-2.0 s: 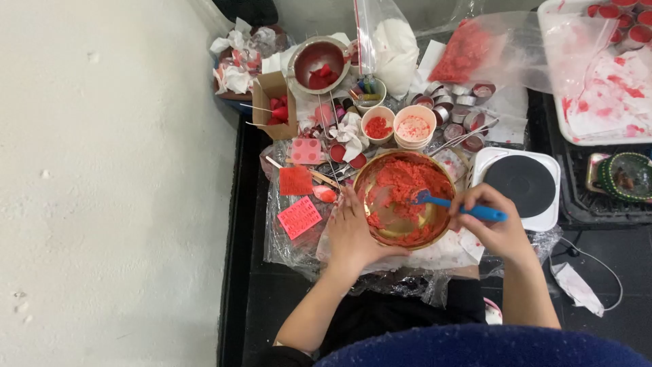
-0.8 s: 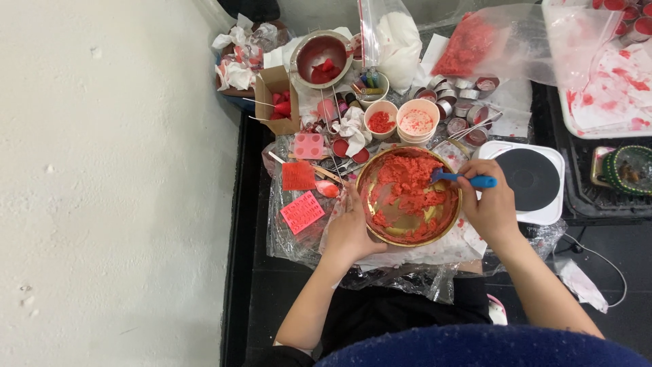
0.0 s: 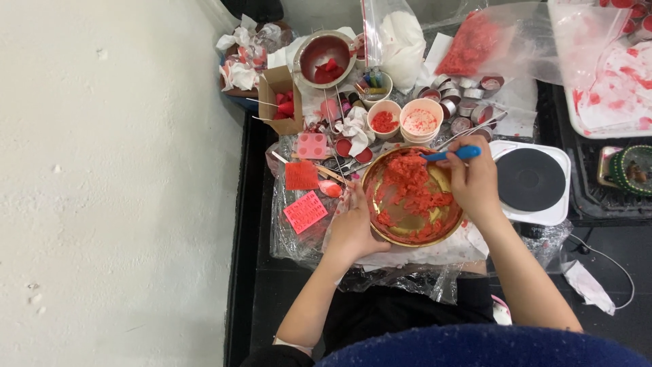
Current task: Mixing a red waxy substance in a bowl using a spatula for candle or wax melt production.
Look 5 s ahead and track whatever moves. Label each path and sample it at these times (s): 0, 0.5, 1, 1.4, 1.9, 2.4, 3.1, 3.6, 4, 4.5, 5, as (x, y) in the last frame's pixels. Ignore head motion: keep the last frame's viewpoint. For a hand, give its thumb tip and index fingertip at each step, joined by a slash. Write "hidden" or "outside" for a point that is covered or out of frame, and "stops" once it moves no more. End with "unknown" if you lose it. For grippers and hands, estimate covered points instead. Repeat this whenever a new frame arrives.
blue spatula: (446, 156) (411, 184) (428, 206) (457, 215) stops
left hand: (387, 249)/(353, 182) (397, 248)/(346, 183) (380, 173)/(369, 151) (390, 159)/(392, 143) (401, 164)/(404, 147) (402, 166)/(415, 148) (400, 170)/(398, 163) (400, 170)/(399, 164) (400, 151)/(400, 150) (401, 155)/(397, 159) (410, 164)/(421, 147)
right hand: (452, 154)/(455, 148) (420, 193)/(420, 186) (443, 219)/(440, 217) (490, 217)/(480, 223) stops

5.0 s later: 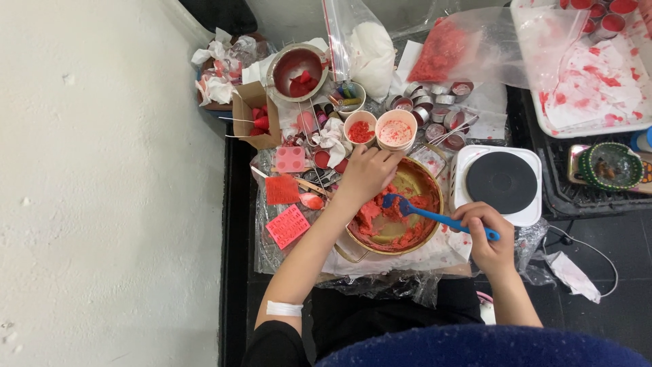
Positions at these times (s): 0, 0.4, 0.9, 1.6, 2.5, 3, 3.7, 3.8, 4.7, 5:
blue spatula: (441, 218) (442, 219) (451, 215) (453, 170) (436, 161) (435, 156) (401, 176) (416, 183) (456, 205) (460, 201)
left hand: (391, 170)/(401, 153) (392, 165)/(396, 161) (383, 174)/(377, 169) (348, 198)/(348, 166) (347, 197)/(348, 172) (347, 198)/(349, 169) (347, 190)/(346, 168) (353, 181)/(351, 155) (367, 164)/(375, 156) (373, 183)/(369, 177)
right hand: (470, 216)/(463, 224) (472, 216)/(464, 223) (476, 217)/(476, 219) (472, 170)/(480, 164) (453, 155)/(460, 148) (453, 150)/(461, 142) (412, 178)/(418, 170) (429, 187)/(436, 180) (470, 211)/(480, 203) (471, 212)/(477, 205)

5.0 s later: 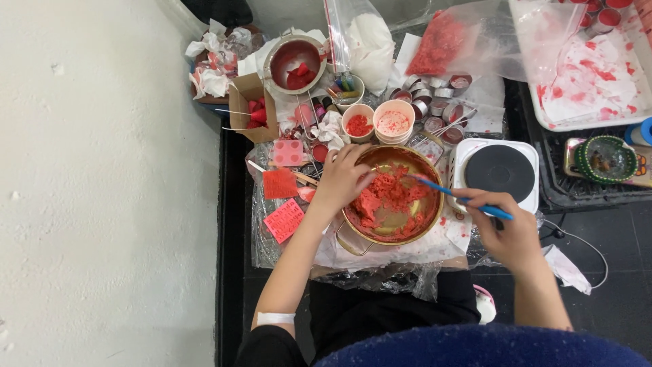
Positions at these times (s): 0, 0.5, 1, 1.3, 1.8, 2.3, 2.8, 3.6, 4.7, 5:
blue spatula: (458, 197) (423, 164) (439, 161) (441, 161) (453, 168) (445, 174) (447, 185) (432, 201) (449, 193) (445, 175)
left hand: (371, 179)/(367, 173) (400, 249)/(358, 169) (403, 244)/(346, 167) (401, 243)/(347, 167) (402, 243)/(350, 165) (401, 243)/(350, 166) (401, 241)/(348, 166) (403, 241)/(346, 166) (377, 244)/(332, 183) (375, 241)/(331, 185)
right hand: (470, 208)/(476, 201) (428, 177)/(419, 166) (448, 163)/(449, 152) (450, 161)/(454, 151) (465, 164)/(469, 157) (447, 185)/(442, 174) (446, 182)/(454, 172) (433, 180)/(438, 183) (444, 192)/(463, 186) (440, 174)/(456, 171)

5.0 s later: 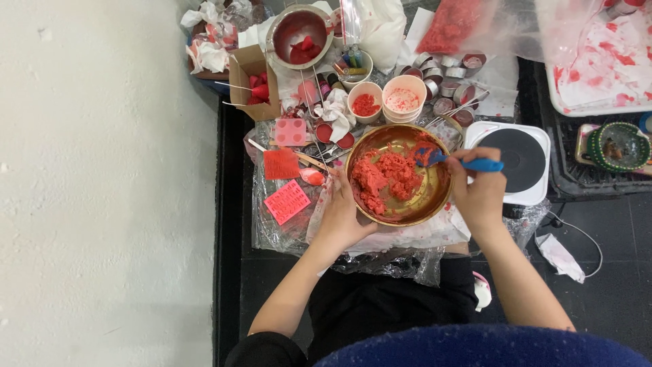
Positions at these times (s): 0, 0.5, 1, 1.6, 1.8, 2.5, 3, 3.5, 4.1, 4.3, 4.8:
gold metal bowl of red wax: (399, 175) (400, 176) (403, 177) (402, 178) (404, 183) (386, 180) stops
blue spatula: (457, 161) (448, 147) (449, 136) (460, 145) (458, 144) (402, 138) (365, 155) (394, 185) (413, 198) (435, 197) (401, 201)
left hand: (379, 227)/(337, 167) (378, 229)/(340, 166) (375, 229)/(340, 165) (371, 227)/(343, 163) (363, 230)/(346, 160) (333, 194)/(327, 161) (318, 178)/(324, 155) (322, 170)/(319, 154) (331, 171)/(328, 166) (350, 177)/(347, 170) (336, 189)/(331, 169)
right hand: (451, 160)/(469, 157) (444, 144)/(458, 139) (447, 133)/(459, 122) (456, 144)/(466, 137) (454, 143)/(459, 136) (400, 134)/(396, 135) (362, 161)/(361, 156) (398, 184)/(392, 189) (413, 189)/(407, 201) (441, 182)/(432, 205) (398, 199)/(397, 208)

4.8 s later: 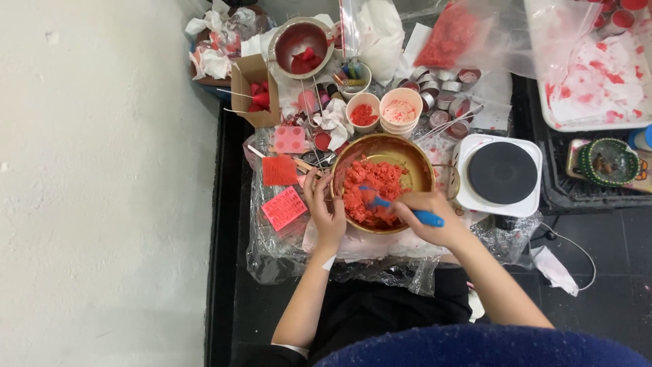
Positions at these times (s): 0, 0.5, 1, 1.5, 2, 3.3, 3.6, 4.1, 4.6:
gold metal bowl of red wax: (383, 183) (389, 185) (391, 187) (390, 193) (392, 194) stops
blue spatula: (399, 207) (445, 186) (403, 201) (428, 201) (452, 186) (428, 200) (447, 185) (427, 199) (427, 207)
left hand: (336, 195)/(331, 175) (341, 198)/(343, 183) (343, 200)/(345, 185) (343, 200)/(346, 187) (343, 200)/(345, 186) stops
right hand: (397, 205)/(395, 214) (456, 169)/(449, 198) (397, 191)/(406, 209) (421, 179)/(421, 206) (446, 167)/(444, 186) (438, 184)/(429, 195) (449, 166)/(439, 183) (430, 182)/(428, 194) (424, 189)/(423, 201)

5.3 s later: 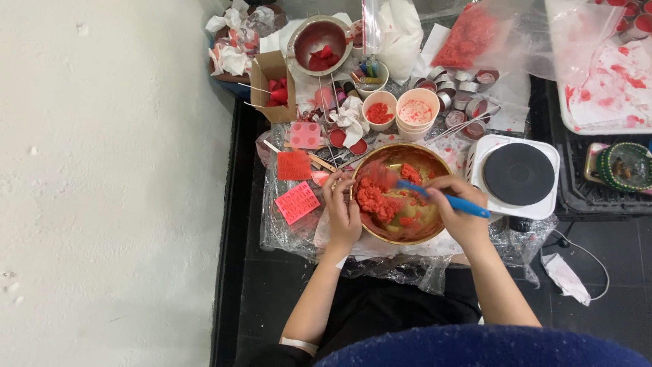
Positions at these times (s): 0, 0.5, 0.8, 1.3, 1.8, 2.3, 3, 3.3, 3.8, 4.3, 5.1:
blue spatula: (435, 196) (470, 216) (415, 234) (413, 209) (419, 216) (440, 208) (411, 217) (460, 186) (434, 201) (430, 215) (410, 194)
right hand: (425, 191)/(426, 189) (463, 210)/(461, 225) (405, 231)/(402, 241) (410, 201)/(408, 204) (408, 208)/(410, 211) (420, 211)/(431, 221) (392, 210)/(406, 221) (451, 172)/(444, 187) (421, 185)/(425, 199) (416, 207)/(413, 212) (398, 190)/(403, 190)

